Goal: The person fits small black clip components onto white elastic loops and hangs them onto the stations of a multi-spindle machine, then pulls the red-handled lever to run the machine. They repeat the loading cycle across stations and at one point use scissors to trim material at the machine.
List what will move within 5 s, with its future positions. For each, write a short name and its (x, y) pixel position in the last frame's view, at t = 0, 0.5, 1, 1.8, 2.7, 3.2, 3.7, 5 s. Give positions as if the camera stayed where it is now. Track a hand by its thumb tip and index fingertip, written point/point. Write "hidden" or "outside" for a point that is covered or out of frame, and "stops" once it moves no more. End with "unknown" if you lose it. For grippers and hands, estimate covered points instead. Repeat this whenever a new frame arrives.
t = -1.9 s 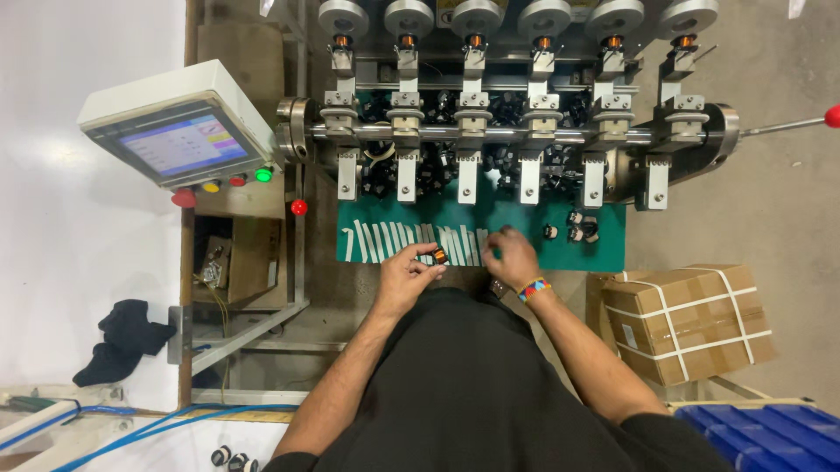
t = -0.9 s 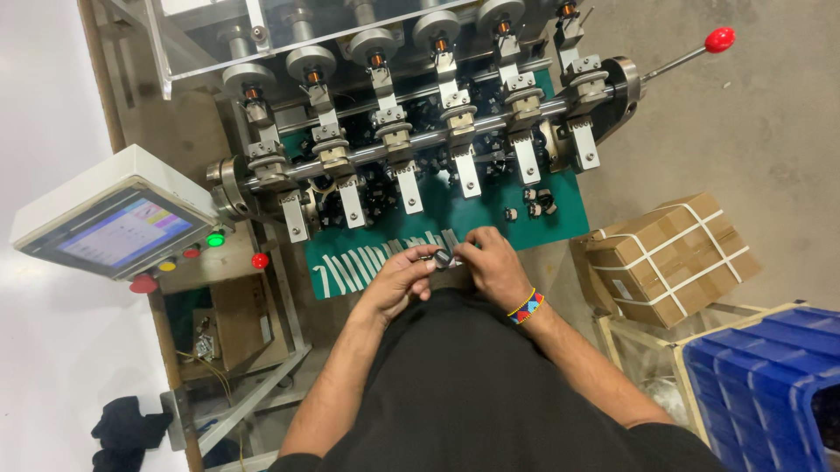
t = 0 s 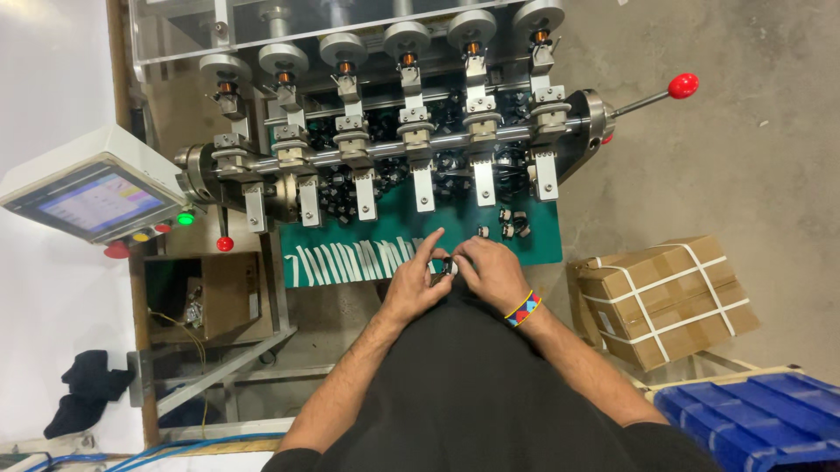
black bobbin with copper winding: (449, 266) (480, 276) hidden hidden hidden hidden hidden hidden
handful of black plastic bobbins: hidden hidden hidden hidden hidden (365, 227) (399, 253) (467, 272)
left hand: (449, 282)/(439, 229) (465, 262)/(444, 247) (392, 208)/(344, 172) (392, 210)/(376, 177) (386, 225)/(390, 207) (362, 197)/(375, 203) (398, 223)/(419, 235) (463, 241)/(481, 251)
right hand: (457, 259)/(457, 255) (481, 270)/(485, 261) (496, 268)/(504, 256) (479, 306)/(482, 306) (477, 310)/(480, 309) (465, 294)/(471, 287) (408, 253)/(410, 227) (532, 220)/(525, 215)

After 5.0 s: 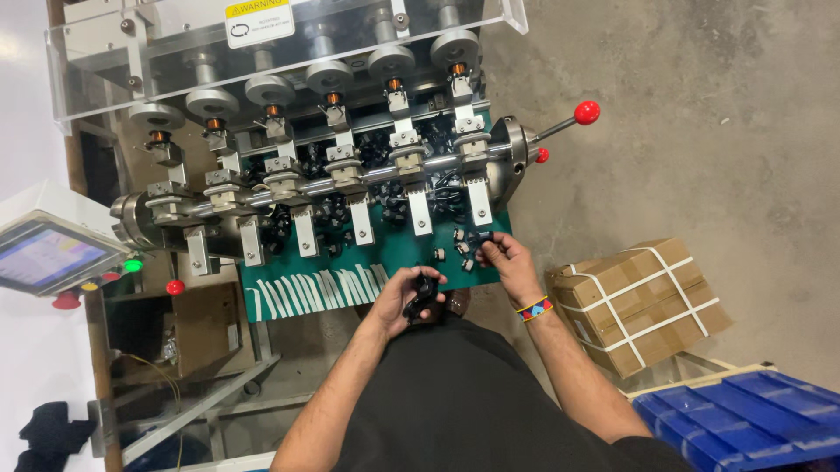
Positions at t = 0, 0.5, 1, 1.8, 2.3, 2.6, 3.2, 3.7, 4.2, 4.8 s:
small black plastic bobbin: hidden hidden (418, 273) (427, 245) stops
small black plastic bobbin: hidden hidden hidden hidden (376, 279) (372, 285) (370, 253) stops
small black plastic bobbin: hidden hidden hidden hidden hidden hidden hidden (322, 287) (309, 263) (306, 263)
handful of black plastic bobbins: (420, 296) (419, 276) (407, 278) (377, 295) (376, 283) (368, 291) (359, 306) (338, 311) (328, 309) (287, 301)
left hand: (414, 266)/(434, 274) (428, 284)/(420, 268) (420, 289)/(421, 254) (376, 270)/(381, 262) (394, 282)/(387, 264) (389, 288)/(383, 280) (366, 289)/(368, 270) (327, 265)/(359, 268) (327, 297)/(342, 282) (300, 309)/(294, 281)
right hand: (483, 240)/(478, 234) (453, 262)/(451, 254) (427, 278)/(419, 269) (443, 237)/(438, 234) (405, 268)/(395, 275) (402, 280)/(398, 281) (394, 240)/(392, 237) (352, 287)/(350, 274) (352, 253)/(352, 253) (304, 292)/(306, 289)

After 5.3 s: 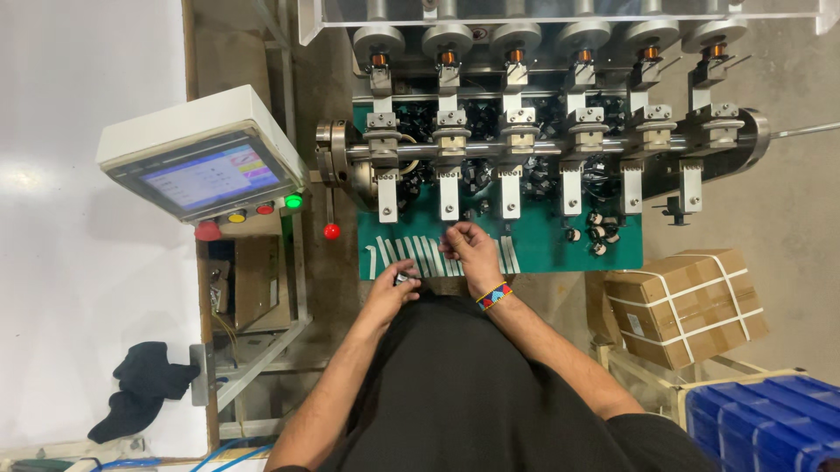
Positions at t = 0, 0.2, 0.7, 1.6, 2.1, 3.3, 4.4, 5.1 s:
bunch of white-taped black coils: (600, 232) (600, 232) (600, 232) (600, 232) (600, 232) (582, 234) (569, 227) (555, 225)
small black plastic bobbin: (403, 278) (395, 269) (405, 271) (383, 232) (390, 229) (390, 229) hidden hidden
left hand: (420, 274)/(419, 254) (408, 271)/(403, 259) (400, 284)/(405, 234) (391, 268)/(371, 250) (397, 296)/(384, 305) (427, 336)/(420, 349) (441, 368)/(433, 367) (446, 384)/(436, 385)
right hand: (448, 224)/(445, 225) (450, 226)/(440, 234) (401, 269)/(399, 272) (393, 223)/(380, 225) (406, 252)/(405, 238) (558, 242)/(565, 220) (543, 244)/(539, 220) (534, 242)/(525, 221)

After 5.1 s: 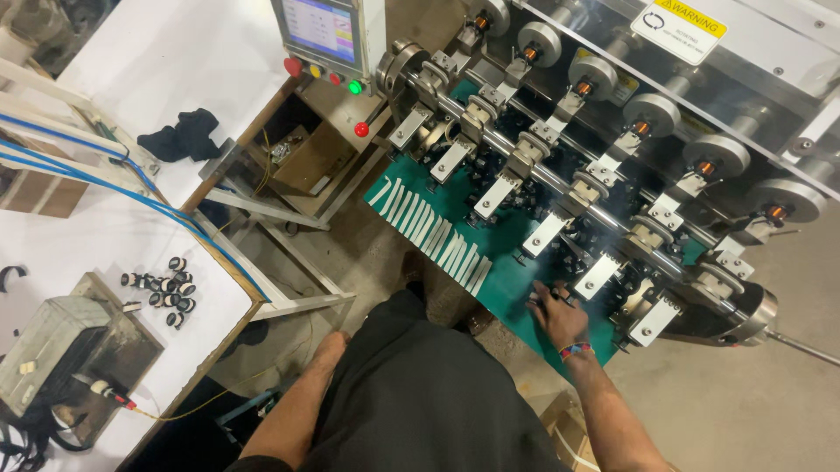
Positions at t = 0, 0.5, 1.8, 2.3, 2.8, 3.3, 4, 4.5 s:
black cloth: (180, 138) (180, 138) (180, 138) (183, 135) (277, 164) (368, 244) (401, 241) (342, 234)
bunch of white-taped black coils: (555, 302) (551, 301) (186, 299) hidden hidden hidden hidden hidden
left hand: (364, 340)/(359, 337) (355, 328)/(351, 328) (279, 333)/(288, 331) (239, 146)/(209, 113) (285, 175)/(280, 160) (362, 247)/(366, 227) (384, 255)/(392, 235) (305, 200)/(315, 186)
right hand: (527, 301)/(535, 279) (534, 279)/(546, 266) (212, 323)/(189, 292) (404, 288)/(416, 276) (375, 254)/(388, 236) (368, 230)/(351, 236) (384, 240)/(382, 237) (380, 263)/(385, 261)

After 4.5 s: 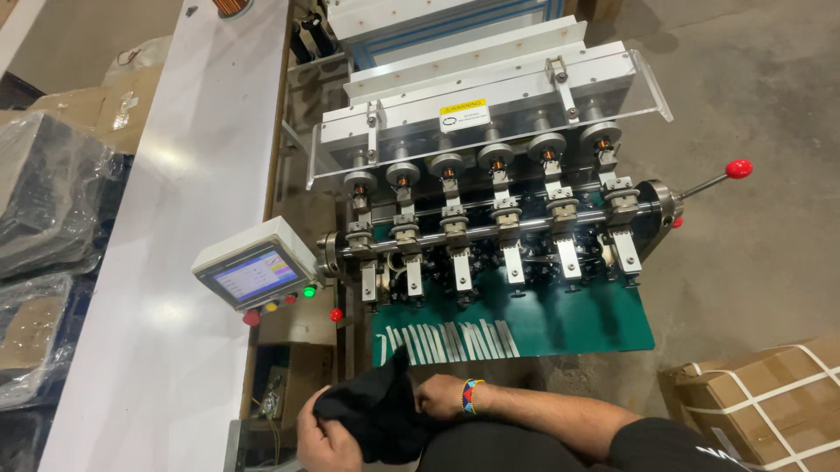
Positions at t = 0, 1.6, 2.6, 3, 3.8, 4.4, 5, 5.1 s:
black cloth: (374, 409) (361, 355) (357, 385) (337, 395) (341, 373) (423, 375) (627, 330) (646, 334)
left hand: (327, 407)/(326, 389) (335, 335)/(338, 332) (315, 374)/(336, 374) (293, 386)/(312, 370) (306, 368)/(313, 357) (409, 383)/(427, 376) (405, 384)/(407, 387) (405, 401)/(406, 409)
right hand: (421, 407)/(423, 404) (349, 372)/(343, 377) (324, 408)/(320, 402) (330, 413)/(326, 408) (324, 437)/(324, 411) (408, 376)/(415, 361) (612, 333)/(643, 319) (598, 323)/(623, 314)

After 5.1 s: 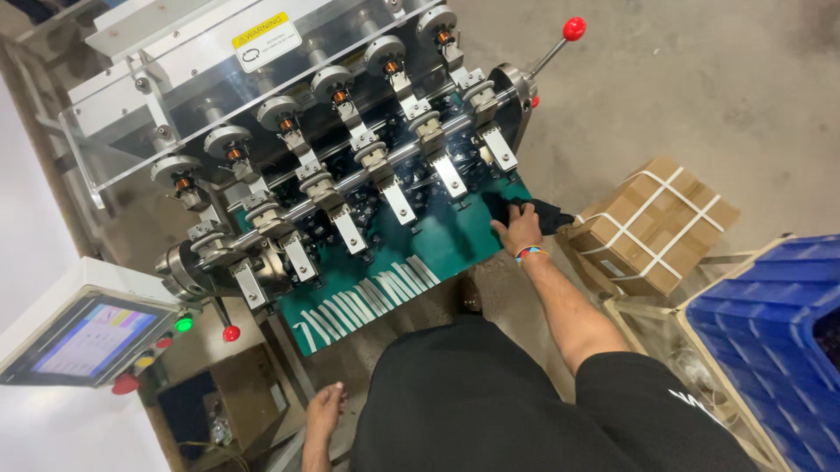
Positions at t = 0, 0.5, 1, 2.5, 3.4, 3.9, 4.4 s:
black cloth: (532, 214) (479, 249) (476, 265) outside stops
roll of white tape: (283, 234) (283, 234) (283, 234) (283, 234) (350, 306) (458, 291) (491, 271)
left hand: (344, 370)/(349, 375) (379, 404)/(385, 410) (364, 372)/(368, 367) (334, 433)/(323, 419) (343, 370)/(333, 355) (444, 303)/(432, 298) (479, 253)/(465, 249)
right hand: (490, 219)/(508, 202) (418, 261)/(425, 246) (450, 229)/(464, 236) (366, 254)/(357, 244) (363, 329)/(362, 319) (450, 312)/(452, 304) (480, 273)/(477, 290)

